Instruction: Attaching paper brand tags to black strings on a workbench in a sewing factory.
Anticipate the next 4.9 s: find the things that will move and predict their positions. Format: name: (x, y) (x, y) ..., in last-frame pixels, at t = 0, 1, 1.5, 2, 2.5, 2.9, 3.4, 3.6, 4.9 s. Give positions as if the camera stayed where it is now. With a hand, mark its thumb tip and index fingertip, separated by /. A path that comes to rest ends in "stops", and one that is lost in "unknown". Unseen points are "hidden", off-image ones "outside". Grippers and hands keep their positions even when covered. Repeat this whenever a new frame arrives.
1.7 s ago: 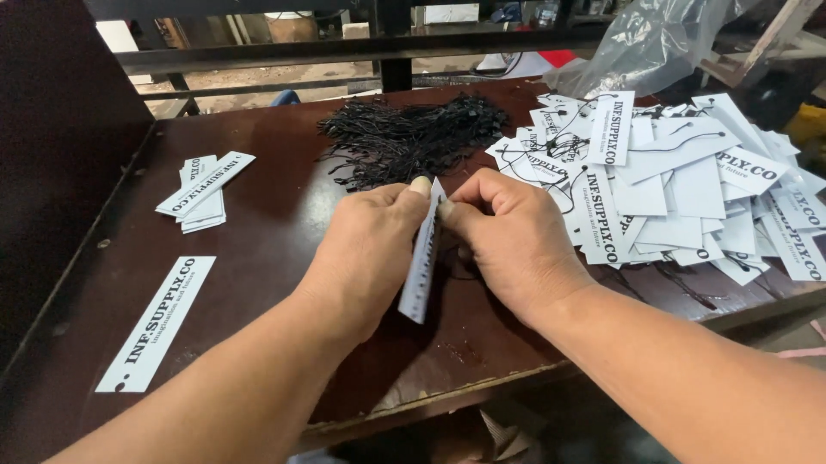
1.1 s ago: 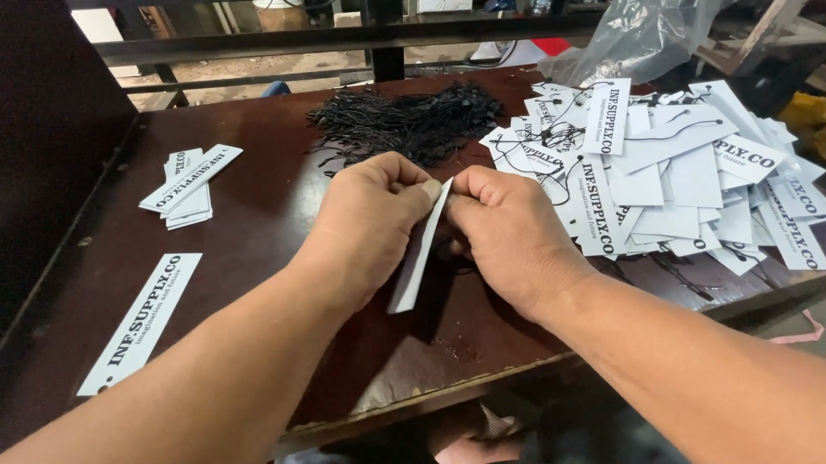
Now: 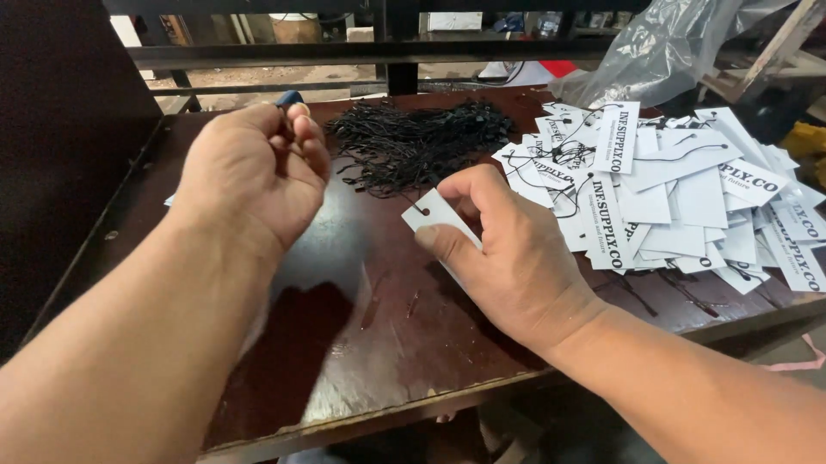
white paper brand tag: (441, 229) (685, 102) (668, 149) stops
black tag string: (368, 174) (663, 76) (615, 114) stops
black tag string: hidden hidden hidden (426, 181) (457, 183) (467, 173) (435, 172) (429, 171) (563, 156)
left hand: (288, 123)/(287, 111) (397, 187)/(406, 194) (408, 197)/(412, 188) (409, 202)/(407, 192) (413, 196)/(407, 161) (451, 183)/(458, 178) (427, 154)/(424, 161) (400, 158)/(408, 161) (398, 135)/(412, 136)
right hand: (425, 227)/(445, 203) (681, 77)/(704, 77) (502, 146)/(488, 147) (439, 166)/(441, 177) (464, 166)/(458, 163) (480, 170)/(475, 159) (446, 192)/(444, 183) (453, 169)/(450, 182) (594, 132)/(581, 125)

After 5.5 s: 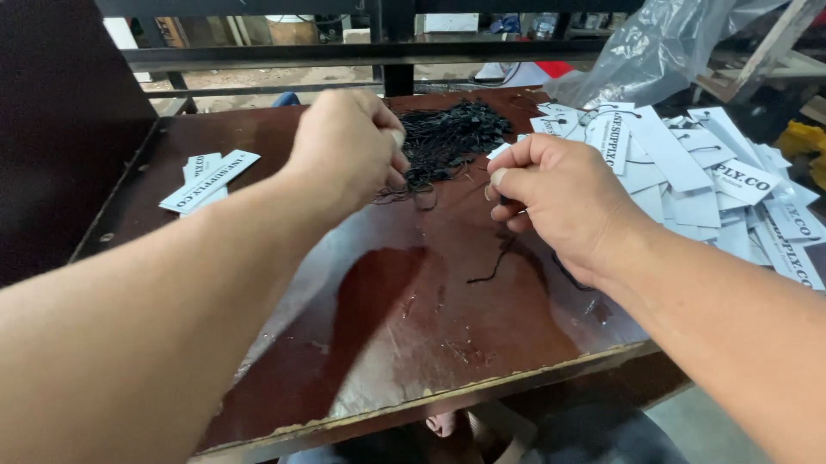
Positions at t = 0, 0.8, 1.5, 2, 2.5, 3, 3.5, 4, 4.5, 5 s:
white paper brand tag: (209, 180) (209, 180) (210, 168) (178, 151) (309, 149) (420, 218) (422, 212) (405, 219) (414, 230) (436, 229)
black tag string: (501, 206) (410, 217) (416, 213) (417, 206) (419, 206) (426, 203) (441, 190) (444, 190) (438, 196) (448, 188)
left hand: (390, 135)/(406, 144) (399, 216)/(398, 189) (178, 176)/(144, 184) (53, 188)/(91, 183) (306, 157)/(298, 141) (410, 211)/(428, 205) (413, 213)/(442, 186) (416, 220)/(443, 188) (427, 205)/(441, 188) (440, 183)/(439, 193)
right hand: (499, 178)/(491, 177) (409, 228)/(409, 229) (419, 216)/(425, 230) (419, 212)/(425, 226) (421, 208)/(425, 225) (428, 200)/(432, 216) (444, 194)/(443, 208) (450, 190)/(446, 208) (445, 197)/(443, 213) (445, 190)/(445, 207)

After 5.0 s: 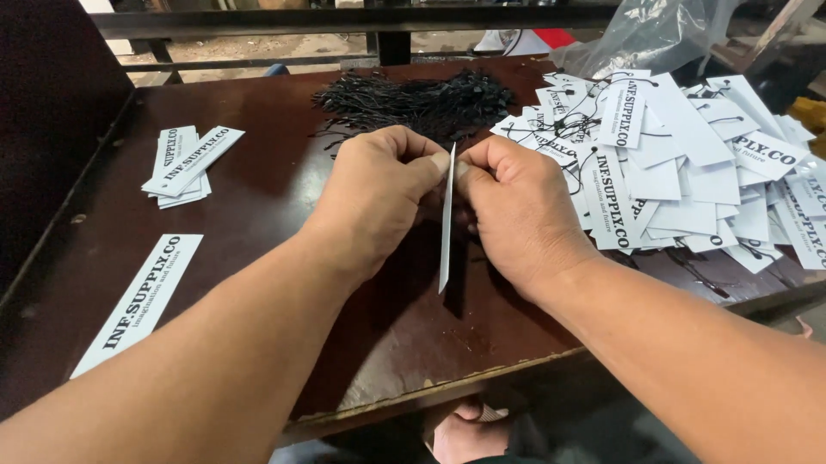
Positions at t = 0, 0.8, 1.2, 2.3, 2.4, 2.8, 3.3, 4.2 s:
white paper brand tag: (448, 217) (454, 229) (463, 206) (469, 177) (486, 156) (569, 111) (665, 125) (657, 142)
black tag string: (453, 168) (436, 175) (437, 154) (411, 143) (420, 145) (549, 84) (644, 83) (597, 124)
left hand: (444, 162)/(443, 173) (422, 161)/(419, 184) (409, 164)/(416, 176) (351, 135)/(335, 149) (359, 134)/(347, 150) (432, 170)/(416, 175) (449, 179)/(464, 184) (388, 160)/(389, 169)
right hand: (450, 170)/(450, 189) (468, 193)/(456, 207) (476, 170)/(467, 176) (476, 178)/(474, 142) (496, 161)/(493, 126) (586, 118)/(574, 82) (705, 114)/(671, 83) (443, 122)/(443, 133)

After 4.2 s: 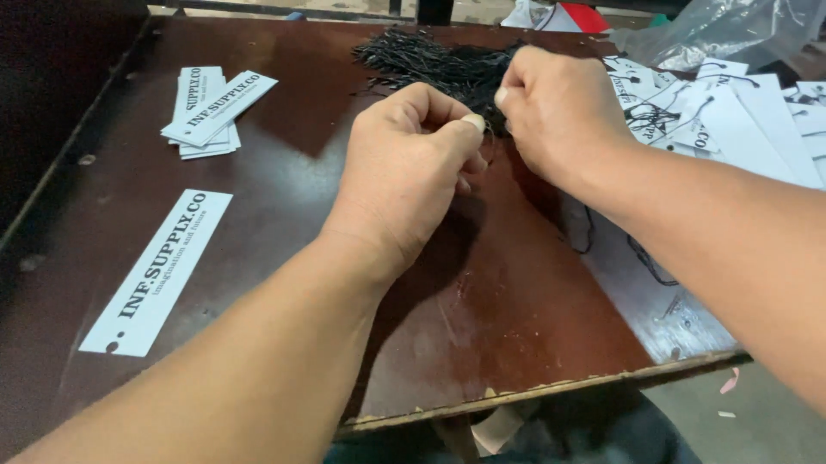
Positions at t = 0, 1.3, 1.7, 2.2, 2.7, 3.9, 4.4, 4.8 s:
black tag string: (498, 119) (508, 133) (505, 143) (550, 161) (602, 160) (537, 200) (512, 196) (512, 198)
left hand: (469, 135)/(470, 145) (506, 149)/(518, 148) (466, 104)/(485, 85) (459, 126)/(488, 64) (476, 115)/(487, 121) (472, 123)/(499, 117) (497, 189)/(517, 155) (500, 188)/(513, 136)
right hand: (513, 98)/(509, 110) (510, 142)/(517, 132) (533, 176)/(524, 165) (555, 169)/(550, 149) (610, 132)/(615, 111) (584, 188)/(563, 176) (536, 210)/(516, 190) (531, 206)/(516, 184)

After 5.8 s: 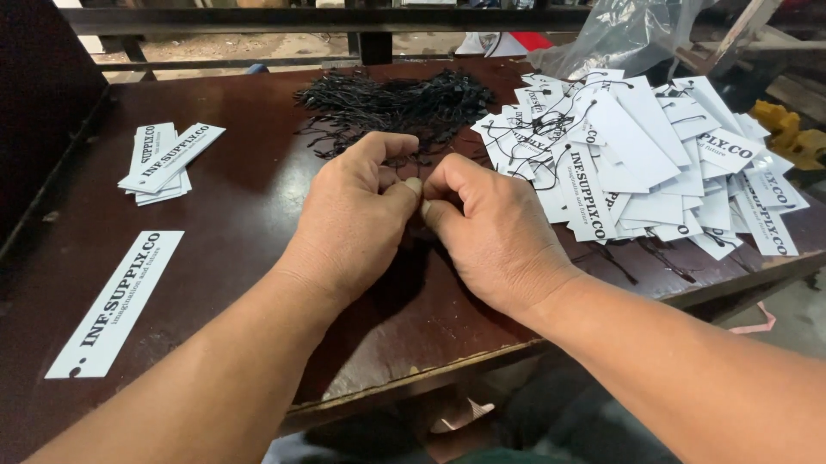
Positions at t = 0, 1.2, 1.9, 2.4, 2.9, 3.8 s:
white paper brand tag: (173, 159) (173, 159) (177, 138) (150, 115) (218, 101) (392, 184)
left hand: (405, 188)/(418, 149) (189, 140)/(143, 131) (167, 147)/(123, 155) (11, 138)/(79, 157) (184, 112)/(218, 84) (368, 206)/(392, 161)
right hand: (430, 205)/(431, 209) (434, 193)/(436, 208) (434, 190)/(439, 205) (433, 190)/(437, 203) (437, 191)/(439, 207) (447, 183)/(444, 199)

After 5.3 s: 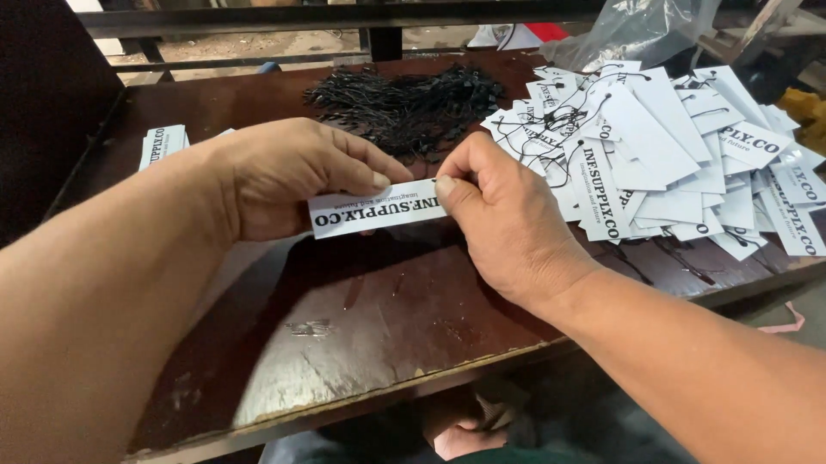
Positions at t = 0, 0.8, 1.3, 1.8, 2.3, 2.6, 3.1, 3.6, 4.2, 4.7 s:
white paper brand tag: (383, 208) (447, 211) (485, 211) (477, 227) (466, 208) (467, 203) (500, 143) (563, 93) (635, 135) (635, 135)
black tag string: (434, 178) (468, 168) (456, 163) (447, 172) (401, 147) (399, 145) (476, 99) (543, 64) (614, 128) (614, 128)
left hand: (381, 188)/(405, 184) (430, 222)/(481, 189) (452, 165)/(450, 176) (431, 160)/(432, 178) (356, 147)/(360, 143) (340, 135)/(324, 144) (347, 145)/(343, 164) (414, 185)/(420, 197) (352, 154)/(360, 150) (347, 155)/(362, 149)
right hand: (447, 181)/(449, 195) (474, 162)/(472, 181) (459, 180)/(447, 184) (464, 194)/(442, 195) (471, 181)/(463, 190) (475, 173)/(479, 190) (507, 114)/(525, 135) (577, 56)/(579, 57) (657, 34)/outside (434, 161)/(431, 158)

